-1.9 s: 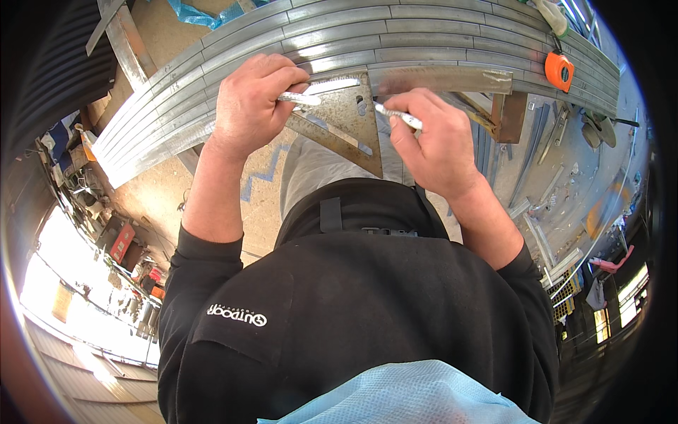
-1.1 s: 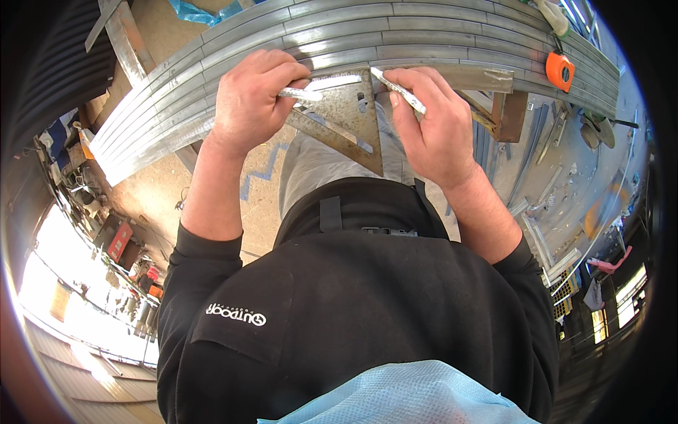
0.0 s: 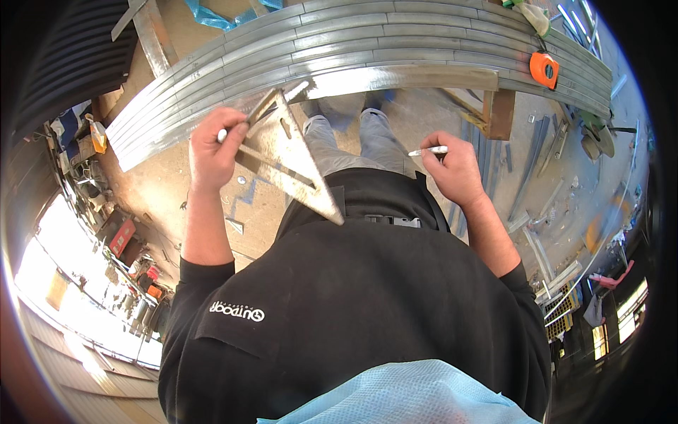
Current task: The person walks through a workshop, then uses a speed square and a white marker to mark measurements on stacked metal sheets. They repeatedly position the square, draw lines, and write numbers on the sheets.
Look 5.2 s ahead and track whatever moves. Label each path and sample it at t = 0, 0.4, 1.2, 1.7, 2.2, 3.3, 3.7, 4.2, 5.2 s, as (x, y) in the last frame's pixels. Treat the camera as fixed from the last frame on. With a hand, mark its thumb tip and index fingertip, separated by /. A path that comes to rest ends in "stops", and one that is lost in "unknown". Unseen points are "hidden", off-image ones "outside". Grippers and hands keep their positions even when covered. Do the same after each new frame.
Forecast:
metal speed square: (284, 154) (289, 176) (273, 154) (281, 110) (307, 19) (303, 30) stops
white marker: (429, 152) (463, 137) (520, 130) (500, 134) (486, 176) (392, 180) (352, 184) (400, 194) hidden
white marker: (222, 136) (250, 159) (240, 152) (216, 118) (252, 27) (266, 116) (288, 141) (364, 160) (541, 235)
left hand: (244, 126)/(246, 120) (272, 160)/(275, 156) (264, 152)/(268, 147) (239, 113)/(243, 109) (259, 30)/(254, 30) (284, 88)/(342, 100) (319, 137)/(351, 132) (386, 163)/(391, 141) (540, 230)/(547, 216)
right hand: (424, 153)/(425, 151) (462, 132)/(462, 132) (529, 115)/(524, 121) (512, 116)/(506, 128) (501, 162)/(495, 181) (412, 174)/(404, 157) (342, 171)/(339, 162) (376, 179)/(382, 166) (534, 221)/(520, 237)

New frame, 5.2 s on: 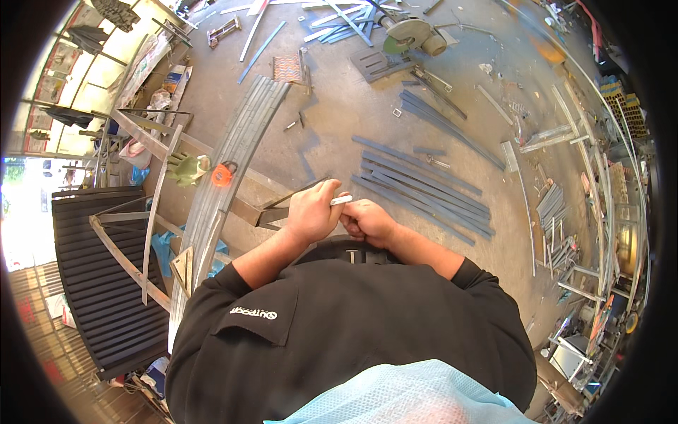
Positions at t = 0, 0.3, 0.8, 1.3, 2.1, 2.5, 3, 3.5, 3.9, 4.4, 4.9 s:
white marker: hidden hidden hidden (331, 58) (317, 56) (308, 71) (293, 73) stops
white marker: (340, 200) (360, 178) (379, 110) (328, 61) (314, 54) (305, 70) (290, 74) stops
black marker pen: (301, 120) (301, 120) (301, 120) (301, 120) (301, 120) (301, 120) (301, 120) (301, 120) (302, 119) (307, 96) (334, 60)
left hand: (345, 198)/(336, 186) (365, 184)/(359, 180) (381, 135)/(374, 129) (341, 88)/(345, 98) (367, 129)/(370, 137) (387, 136)/(386, 144) (381, 136)/(379, 141) (375, 142)/(372, 146) (371, 142)/(368, 147) (375, 139)/(373, 145) (375, 134)/(373, 144)
right hand: (340, 201)/(348, 222) (370, 184)/(368, 198) (371, 119)/(378, 123) (338, 74)/(341, 75) (319, 64)/(323, 63) (308, 78)/(312, 76) (321, 108)/(329, 106) (315, 133)/(312, 131) (314, 132)/(311, 131) (321, 108)/(320, 104) (347, 79)/(351, 77)

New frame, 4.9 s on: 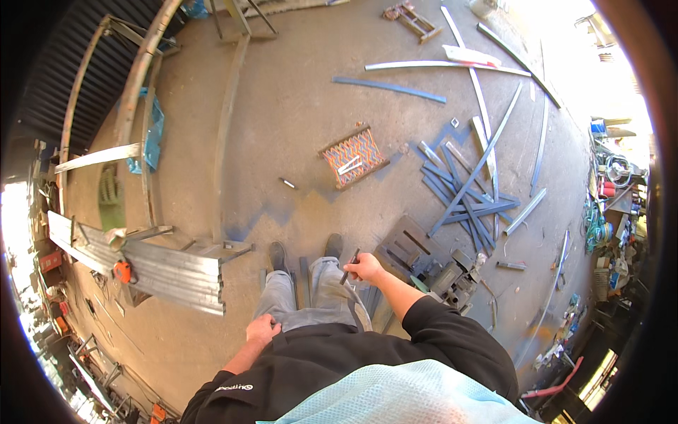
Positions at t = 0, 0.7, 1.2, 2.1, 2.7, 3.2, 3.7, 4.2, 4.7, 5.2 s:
black marker pen: (350, 266) (331, 295) (185, 401) (99, 370) (67, 334) (61, 291) (54, 285) (57, 279) (72, 278) (84, 293)
left hand: (280, 326)/(272, 323) (263, 332)/(257, 326) (200, 380)/(198, 375) (125, 363)/(127, 360) (90, 332)/(97, 336) (77, 299)/(82, 301) (65, 278)/(68, 276) (75, 279)/(75, 274) (77, 234)/(79, 225) (88, 220)/(91, 216)
right hand: (344, 267)/(349, 269) (331, 275)/(335, 279) (205, 384)/(213, 375) (112, 356)/(117, 356) (81, 324)/(84, 325) (66, 278)/(75, 279) (75, 285)/(79, 281) (84, 283)/(88, 282) (94, 283)/(100, 286) (109, 297)/(115, 302)

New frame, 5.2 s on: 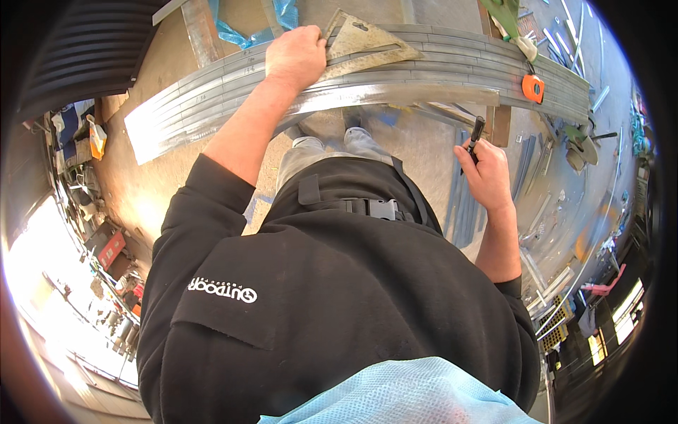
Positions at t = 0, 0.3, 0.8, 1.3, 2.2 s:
metal speed square: (358, 46) (360, 69) (378, 112) (385, 115) (388, 112)
black marker pen: (474, 141) (483, 150) (484, 155) (482, 142) (445, 129)
left hand: (324, 42)/(316, 42) (321, 47)/(322, 44) (347, 87)/(350, 84) (351, 90)/(354, 86) (352, 91)/(354, 89)
right hand: (456, 149)/(468, 154) (466, 149)/(473, 156) (466, 151)/(470, 161) (459, 134)/(461, 135) (418, 115)/(434, 114)

